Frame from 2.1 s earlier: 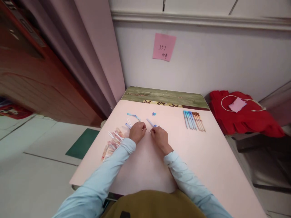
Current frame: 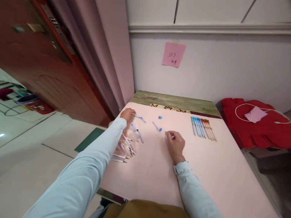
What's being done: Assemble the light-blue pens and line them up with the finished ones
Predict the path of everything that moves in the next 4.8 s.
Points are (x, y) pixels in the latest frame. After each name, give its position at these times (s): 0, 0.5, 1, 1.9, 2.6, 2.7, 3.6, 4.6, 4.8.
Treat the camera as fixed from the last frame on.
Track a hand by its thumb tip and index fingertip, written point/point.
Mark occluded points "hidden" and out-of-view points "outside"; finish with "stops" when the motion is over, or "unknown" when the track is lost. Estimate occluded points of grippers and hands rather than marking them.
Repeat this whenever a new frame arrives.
turquoise pen grip section: (137, 116) (136, 116) (155, 136) (158, 141) (158, 140) (159, 140) (148, 153) (152, 134) (153, 135)
pale blue pen barrel: (140, 137) (140, 137) (140, 137) (140, 137) (140, 137) (140, 137) (141, 136) (162, 135) (162, 135)
left hand: (134, 115)/(136, 114) (134, 116)/(137, 117) (155, 137)/(158, 135) (155, 138)/(155, 140) (157, 140)/(158, 142) (158, 140)/(160, 142) (148, 153)/(150, 155) (152, 134)/(153, 135) (153, 135)/(154, 136)
right hand: (169, 133)/(168, 134) (169, 132)/(168, 133) (160, 136)/(160, 134) (164, 145)/(164, 143) (162, 145)/(162, 143) (162, 145)/(163, 143) (147, 140)/(148, 140) (182, 136)/(178, 139) (181, 135)/(179, 138)

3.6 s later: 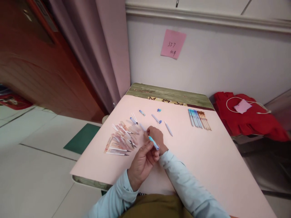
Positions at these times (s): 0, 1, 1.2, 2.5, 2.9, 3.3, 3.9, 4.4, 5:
turquoise pen grip section: (154, 143) (153, 126) (154, 127) hidden (156, 128) (155, 128) (158, 130) (154, 127) (150, 126)
pale blue pen barrel: (142, 128) (167, 125) stops
translucent blue pen cap: (133, 121) (133, 121) (133, 121) (137, 109) (147, 113) (157, 116) stops
left hand: (154, 143)/(155, 145) (154, 125)/(155, 126) (154, 126)/(155, 127) (155, 129)/(156, 129) (155, 128)/(157, 129) (155, 127)/(156, 128) (158, 130)/(159, 130) (154, 127)/(155, 126) (150, 126)/(152, 124)
right hand: (148, 132)/(148, 132) (182, 127)/(178, 130) (182, 126)/(179, 129) (136, 112)/(138, 111) (162, 114)/(163, 115) (166, 110)/(166, 113) (167, 120)/(167, 120) (158, 124)/(159, 126) (164, 127)/(163, 127)

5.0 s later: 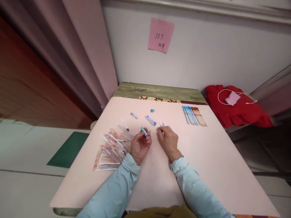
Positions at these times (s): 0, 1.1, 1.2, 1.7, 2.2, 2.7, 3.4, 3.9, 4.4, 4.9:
turquoise pen grip section: (145, 132) (147, 132) (147, 132) (148, 130) (146, 130) (151, 130) (157, 138) (162, 148) (155, 143) (155, 144)
left hand: (144, 132)/(146, 130) (147, 132)/(149, 129) (147, 132)/(149, 129) (149, 132)/(148, 129) (149, 132)/(146, 129) (147, 130)/(147, 131) (152, 133)/(151, 134) (158, 139)/(156, 141) (150, 137)/(150, 138) (150, 137)/(150, 138)
right hand: (160, 130)/(159, 130) (156, 122)/(157, 121) (156, 122)/(158, 121) (156, 121)/(156, 126) (153, 130)/(152, 130) (157, 131)/(158, 131) (157, 123)/(157, 118) (160, 126)/(158, 124) (159, 113)/(158, 112) (153, 113)/(152, 112)

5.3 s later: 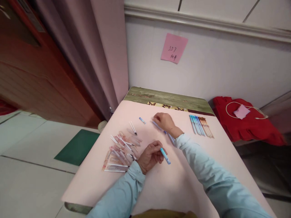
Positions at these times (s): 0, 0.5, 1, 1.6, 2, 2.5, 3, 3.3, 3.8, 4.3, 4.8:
turquoise pen grip section: (165, 156) (156, 173) (158, 175) (161, 165) (154, 141) (153, 144) (156, 149) (161, 148) (164, 152) (166, 154) (167, 154)
pair of white pen refills: (133, 128) (132, 126) (144, 124) (149, 129) stops
left hand: (161, 146)/(161, 148) (155, 157)/(155, 159) (159, 160)/(160, 161) (160, 156)/(161, 157) (153, 142)/(153, 141) (150, 146)/(152, 144) (156, 148)/(156, 147) (158, 146)/(160, 146) (160, 149)/(159, 148) (162, 149)/(160, 149) (162, 150)/(162, 150)
right hand: (155, 120)/(155, 119) (136, 129)/(137, 126) (147, 128)/(146, 127) (150, 125)/(148, 125) (164, 142)/(164, 143) (161, 131)/(162, 132) (173, 148)/(172, 150) (174, 161)/(174, 163) (175, 162)/(175, 166) (175, 160)/(176, 165) (176, 159)/(176, 166)

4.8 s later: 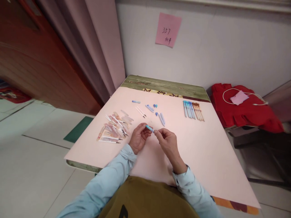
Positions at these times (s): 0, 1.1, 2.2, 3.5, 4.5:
turquoise pen grip section: (150, 128) (156, 129) (149, 128) (146, 125) (147, 125)
left hand: (146, 125)/(146, 126) (148, 125)/(153, 128) (146, 125)/(149, 126) (142, 124)/(143, 123) (143, 125)/(145, 124)
right hand: (156, 131)/(157, 138) (162, 129)/(162, 127) (157, 127)/(156, 125) (151, 130)/(150, 129) (164, 121)/(164, 122)

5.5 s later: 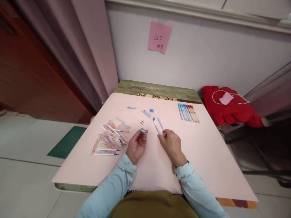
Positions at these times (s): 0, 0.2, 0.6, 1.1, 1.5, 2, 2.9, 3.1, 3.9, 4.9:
pale blue pen barrel: (158, 129) (160, 129) (166, 138) (162, 140) (162, 140) (159, 140) (156, 141) (156, 141) (151, 138) (151, 139)
left hand: (141, 132)/(143, 130) (141, 132)/(143, 130) (141, 131)/(142, 129) (142, 131)/(143, 129) (143, 132)/(144, 130) (145, 133)/(143, 130) stops
right hand: (161, 135)/(164, 134) (164, 134)/(165, 136) (171, 144)/(171, 142) (168, 145)/(168, 143) (168, 144)/(167, 142) (165, 145)/(164, 142) (158, 144)/(159, 142) (158, 144)/(158, 142) (156, 140)/(155, 146) (157, 139)/(153, 148)

